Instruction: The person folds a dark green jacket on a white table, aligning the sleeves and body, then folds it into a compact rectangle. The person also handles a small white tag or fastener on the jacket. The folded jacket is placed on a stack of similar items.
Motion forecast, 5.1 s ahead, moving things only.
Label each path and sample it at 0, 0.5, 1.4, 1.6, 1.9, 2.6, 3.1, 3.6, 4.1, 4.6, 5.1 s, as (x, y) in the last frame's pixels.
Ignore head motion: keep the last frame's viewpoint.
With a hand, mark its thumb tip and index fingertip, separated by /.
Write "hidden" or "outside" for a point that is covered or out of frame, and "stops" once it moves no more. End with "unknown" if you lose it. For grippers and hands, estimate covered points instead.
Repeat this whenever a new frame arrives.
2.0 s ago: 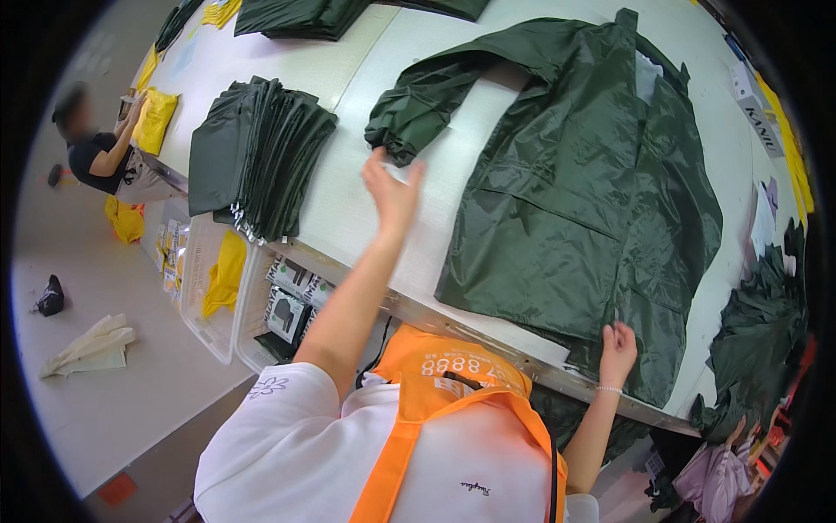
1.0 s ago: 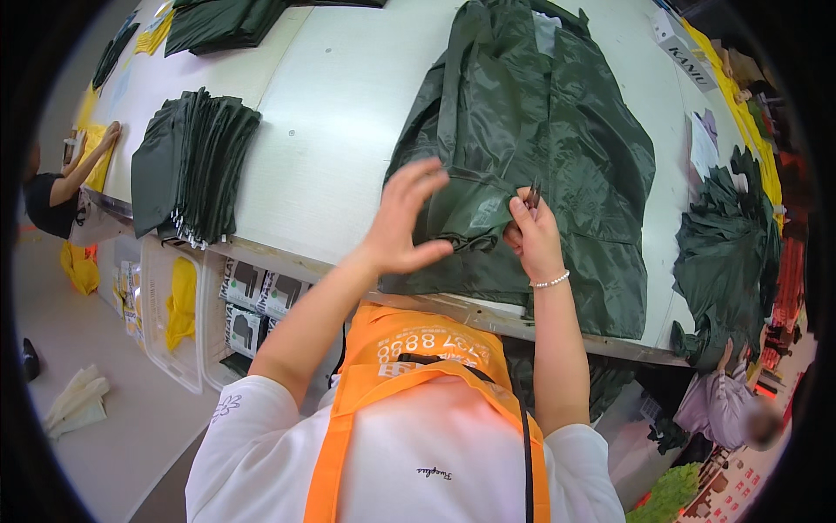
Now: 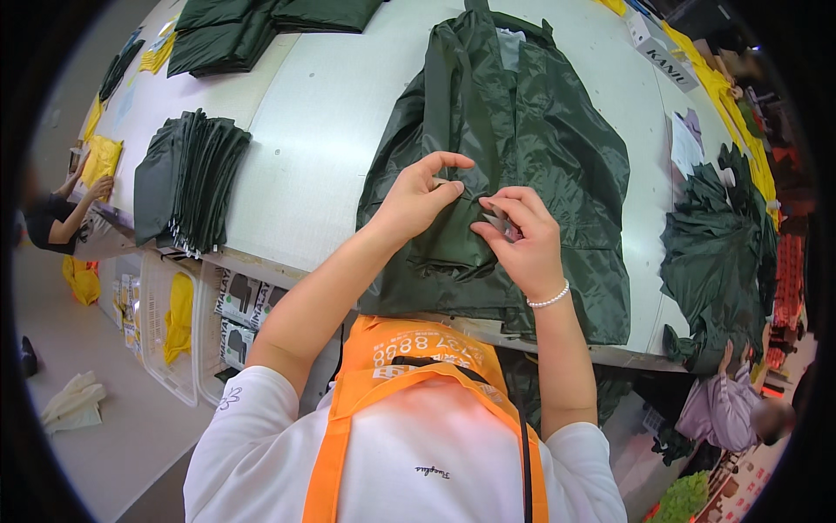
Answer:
dark green rain jacket: (503, 170) (506, 169) (505, 169) (505, 168) (504, 169) (505, 168) (507, 168) (502, 178) (510, 182) (511, 181) (517, 181)
small thread snips: (502, 218) (524, 211) (506, 201) (505, 195) (502, 192) (506, 188) (537, 186) (495, 191) (562, 227) (564, 223) (521, 237)
left hand: (461, 188)/(469, 169) (478, 209)/(487, 199) (473, 193)/(475, 187) (474, 190)/(482, 177) (466, 181)/(484, 156) (463, 181)/(483, 146) (486, 212)/(470, 144) (441, 178)/(429, 165) (410, 187)/(395, 189) (397, 186)/(402, 147) (457, 225)/(459, 221)
right hand: (481, 225)/(489, 205) (498, 198)/(506, 202) (502, 208)/(508, 200) (501, 205)/(509, 194) (497, 202)/(506, 188) (502, 204)/(511, 179) (514, 183)/(525, 186) (479, 193)/(486, 188) (539, 213)/(553, 218) (534, 214)/(549, 212) (514, 246)/(528, 233)

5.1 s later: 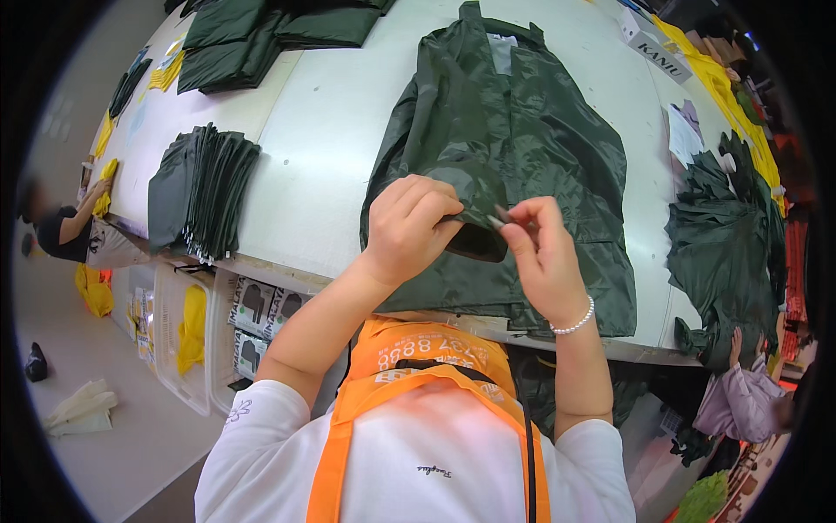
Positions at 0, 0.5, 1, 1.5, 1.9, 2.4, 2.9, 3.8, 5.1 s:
dark green rain jacket: (503, 167) (502, 166) (495, 164) (485, 157) (484, 156) (491, 156) (508, 192) (583, 216) (608, 209)
small thread snips: (512, 221) (494, 227) (520, 226) (496, 224) (488, 228) (473, 226) (573, 328) (649, 293) (650, 267)
left hand: (450, 213)/(450, 207) (454, 218)/(451, 217) (430, 212)/(427, 212) (428, 220)/(428, 216) (427, 209)/(421, 204) (433, 217)/(430, 215) (238, 211)/(238, 205) (630, 277)/(624, 273) (646, 258)/(635, 255)
right hand: (505, 229)/(519, 217) (483, 236)/(499, 222) (494, 227)/(506, 208) (472, 219)/(480, 211) (482, 233)/(498, 219) (468, 229)/(481, 219) (573, 334)/(575, 318) (638, 287)/(638, 285) (646, 264)/(651, 261)

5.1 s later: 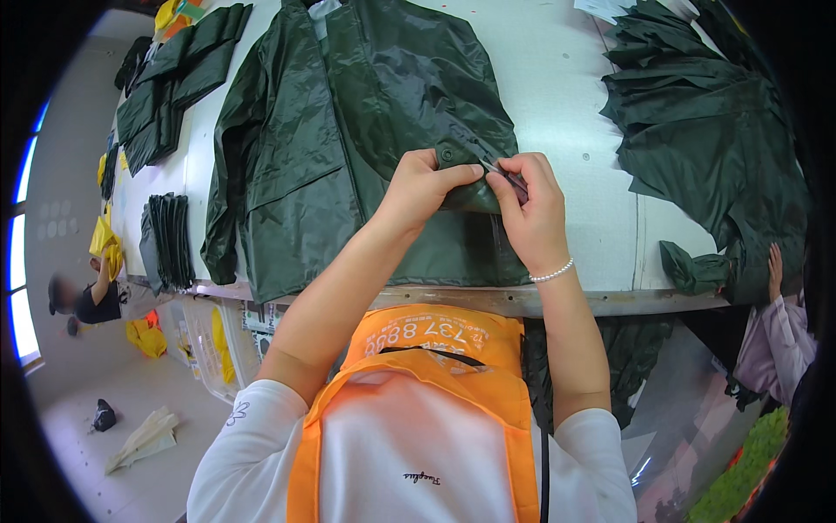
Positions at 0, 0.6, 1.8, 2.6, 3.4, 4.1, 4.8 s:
dark green rain jacket: (353, 137) (352, 138) (354, 156) (336, 149) (338, 156) (344, 158) (344, 161)
small thread snips: (506, 179) (501, 178) (594, 140) (613, 155) (624, 251) (591, 286) (579, 262)
left hand: (480, 169)/(471, 170) (473, 174)/(471, 168) (380, 239)/(377, 201) (562, 247)/(543, 211) (451, 161)/(452, 141) (507, 246)/(506, 245) (526, 251)/(527, 253)
right hand: (493, 176)/(505, 169) (492, 175)/(502, 172) (572, 133)/(557, 142) (569, 149)/(578, 150) (599, 223)/(612, 246) (573, 288)/(592, 274) (567, 273)/(575, 260)

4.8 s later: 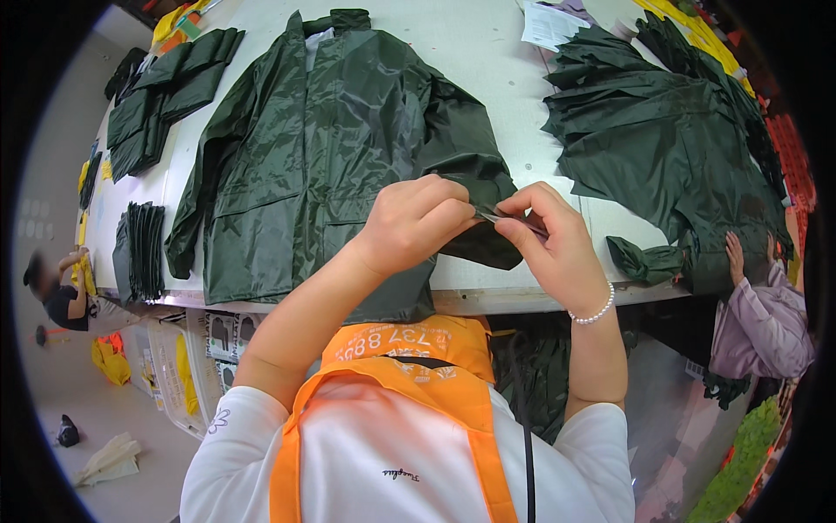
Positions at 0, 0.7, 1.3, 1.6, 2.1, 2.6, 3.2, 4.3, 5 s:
dark green rain jacket: (316, 157) (322, 161) (306, 172) (287, 176) (245, 205) (292, 195) (283, 195) (290, 198) (281, 201)
small thread snips: (513, 221) (590, 210) (596, 225) stops
left hand: (467, 217)/(465, 210) (307, 268)/(301, 268) (281, 262)/(291, 264) (265, 268)/(265, 264) (247, 283)/(258, 283) (310, 283)/(319, 286) (305, 280)/(318, 290) (315, 283)/(319, 294) (290, 293)/(301, 298)
right hand: (502, 227)/(509, 218) (587, 216)/(592, 208) (296, 278)/(317, 259) (343, 272)/(352, 272) (286, 275)/(292, 272) (353, 301)/(358, 304) (315, 294)/(321, 293) (323, 306)/(324, 313) (308, 298)/(313, 301)

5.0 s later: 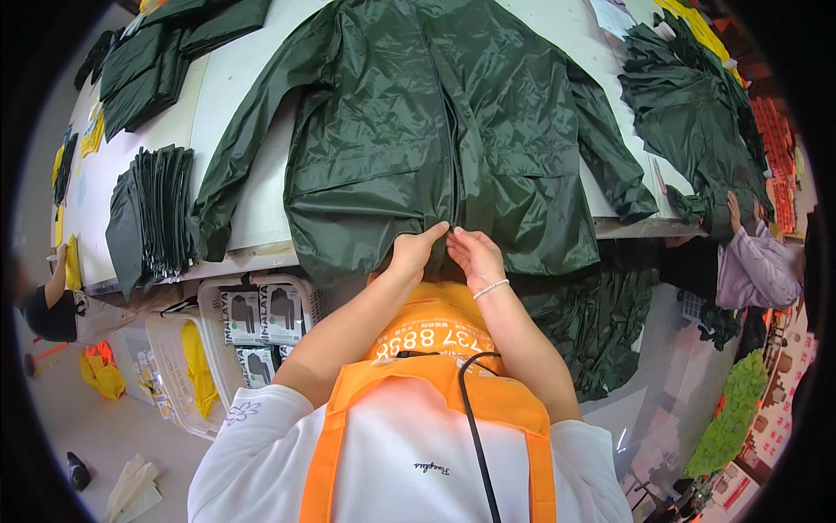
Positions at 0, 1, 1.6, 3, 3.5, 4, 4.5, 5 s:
dark green rain jacket: (441, 118) (425, 129) (431, 141) (421, 95) (427, 89) (430, 109) (425, 119) (421, 112)
left hand: (448, 221)/(440, 232) (442, 277)/(427, 260) (445, 301)/(432, 292) (398, 38)/(395, 51) (405, 37)/(392, 42) (421, 110)/(409, 124) (415, 115)/(394, 125) (411, 94)/(408, 114)
right hand: (457, 229)/(459, 233) (450, 264)/(452, 261) (443, 87)/(443, 84) (405, 44)/(407, 44) (403, 40)/(407, 43) (434, 116)/(435, 111) (437, 110)/(437, 111) (416, 111)/(423, 108)

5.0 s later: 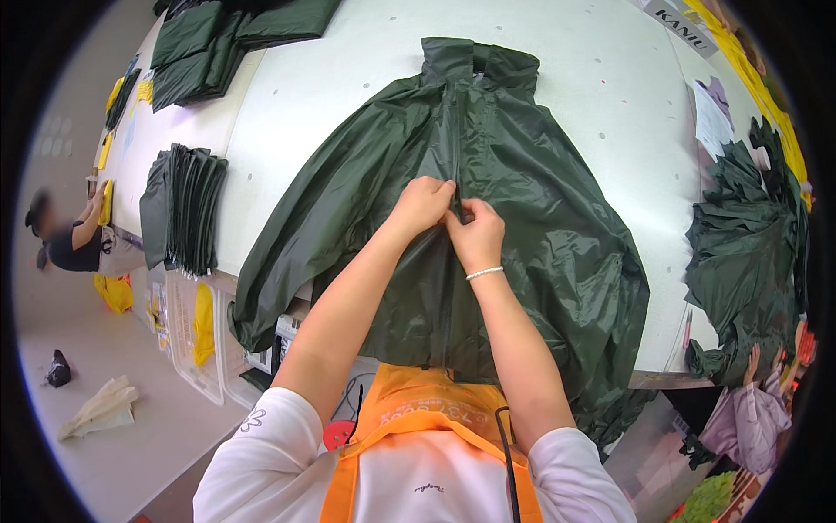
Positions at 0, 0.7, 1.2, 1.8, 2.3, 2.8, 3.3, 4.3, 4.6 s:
dark green rain jacket: (457, 209) (462, 217) (468, 183) (455, 180) (459, 187) (453, 199) (450, 206) (453, 225) (462, 224)
left hand: (452, 185)/(445, 202) (369, 255)/(333, 220) (459, 207)/(428, 213) (450, 193)/(441, 213) (453, 321)/(443, 341) (404, 345)/(419, 337) (432, 344)/(437, 344) stops
right hand: (450, 210)/(460, 206) (536, 292)/(565, 268) (485, 209)/(497, 201) (454, 218)/(459, 213) (452, 203)/(463, 201) (465, 352)/(470, 343) (459, 354)/(463, 346) (455, 356)/(457, 349) (448, 358)/(450, 350)

